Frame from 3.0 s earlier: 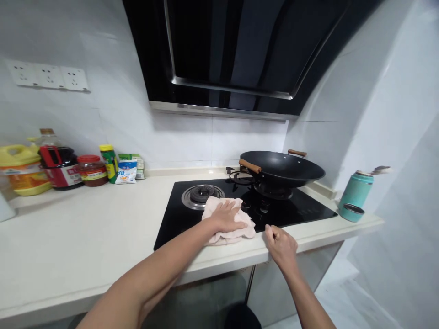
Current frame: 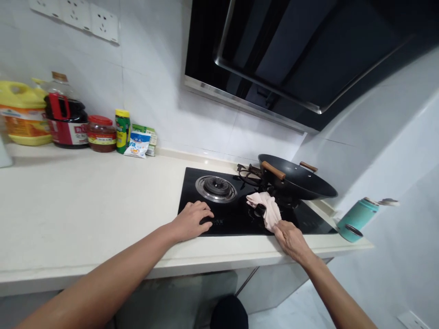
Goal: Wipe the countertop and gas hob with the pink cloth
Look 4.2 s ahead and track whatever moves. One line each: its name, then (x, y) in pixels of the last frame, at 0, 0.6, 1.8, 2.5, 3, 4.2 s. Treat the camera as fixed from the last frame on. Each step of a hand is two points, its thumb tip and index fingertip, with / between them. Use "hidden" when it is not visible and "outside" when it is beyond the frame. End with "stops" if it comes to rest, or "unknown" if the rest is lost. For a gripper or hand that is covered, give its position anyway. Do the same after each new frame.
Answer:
pink cloth: (268, 208) (264, 203) (280, 241) (308, 225) (278, 245) (321, 245)
right hand: (274, 224)/(277, 234) (268, 218)/(267, 216) (267, 231)/(263, 220) (299, 212)/(305, 207) (264, 237)/(264, 224) (314, 230)/(317, 224)

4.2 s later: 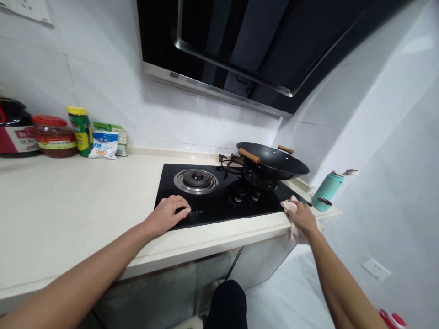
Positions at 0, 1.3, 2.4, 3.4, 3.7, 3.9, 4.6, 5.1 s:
pink cloth: (297, 220) (43, 283) (133, 236) (160, 260) (115, 274) outside outside (132, 273)
left hand: (191, 210)/(190, 213) outside/(3, 245) (148, 232)/(143, 212) (173, 284)/(169, 252) (118, 309)/(123, 257) outside outside (134, 279)/(135, 261)
right hand: (290, 208)/(293, 203) outside (207, 224)/(205, 218) (210, 225)/(210, 218) (210, 225)/(211, 218) (210, 225)/(210, 219) (207, 226)/(208, 219) (206, 223)/(205, 219)

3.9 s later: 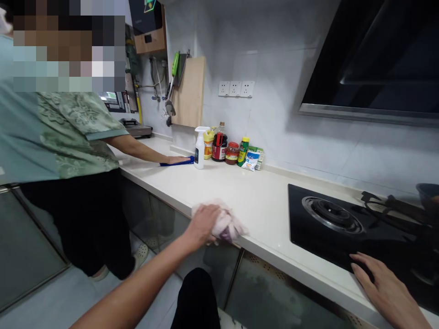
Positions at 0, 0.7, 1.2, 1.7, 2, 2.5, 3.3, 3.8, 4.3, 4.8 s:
pink cloth: (219, 222) (193, 208) (277, 253) (347, 293) (274, 255) (174, 197) (272, 249) (362, 298) (345, 283) (344, 282)
left hand: (216, 239)/(222, 213) (196, 219)/(197, 202) (277, 258)/(279, 246) (354, 300)/(356, 293) (269, 257)/(277, 250) (177, 205)/(179, 193) (273, 255)/(276, 248) (364, 305)/(369, 290) (293, 233)/(298, 222) (275, 221)/(269, 216)
right hand: (353, 266)/(349, 259) (353, 265)/(349, 256) (354, 260)/(348, 255) (373, 259)/(351, 257) (367, 260)/(349, 258) (363, 260)/(347, 259) (373, 260)/(354, 254) outside/(387, 319) (308, 282)/(308, 252) (314, 271)/(309, 258)

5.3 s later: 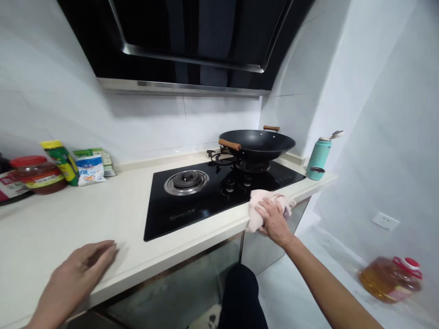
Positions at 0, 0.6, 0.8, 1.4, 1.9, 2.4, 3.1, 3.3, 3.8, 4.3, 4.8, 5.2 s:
pink cloth: (269, 208) (294, 195) (269, 208) (178, 251) (180, 250) (182, 241) (200, 218) (177, 226) (148, 196) (132, 185) (74, 215) outside
left hand: (115, 249)/(113, 248) (122, 249)/(121, 247) (123, 249)/(122, 246) (123, 252)/(122, 247) (118, 253)/(119, 250) (114, 259)/(118, 254) (116, 260)/(120, 252) (115, 262)/(120, 254) (32, 300)/(38, 280) outside outside outside
right hand: (259, 223)/(254, 209) (288, 209)/(284, 194) (263, 221)/(258, 206) (147, 267)/(145, 256) (179, 233)/(169, 223) (178, 229)/(171, 216) (194, 210)/(191, 198) (170, 217)/(167, 207) (142, 192)/(143, 187) (127, 183)/(135, 180) (53, 217)/(72, 204) outside

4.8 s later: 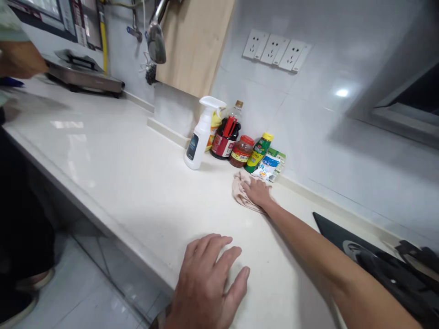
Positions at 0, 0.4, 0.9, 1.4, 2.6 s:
pink cloth: (248, 190) (201, 223) (242, 254) (284, 203) outside
left hand: (240, 264)/(243, 254) (230, 255)/(230, 235) (221, 252)/(222, 234) (224, 244)/(219, 232) (228, 244)/(219, 231)
right hand: (243, 183)/(249, 179) (189, 221)/(190, 195) (229, 248)/(220, 219) (282, 197)/(282, 190) outside

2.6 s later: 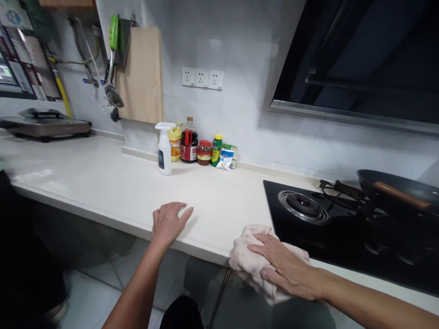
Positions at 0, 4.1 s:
pink cloth: (264, 262) (332, 223)
right hand: (266, 276)/(250, 250) (327, 222)/(327, 215)

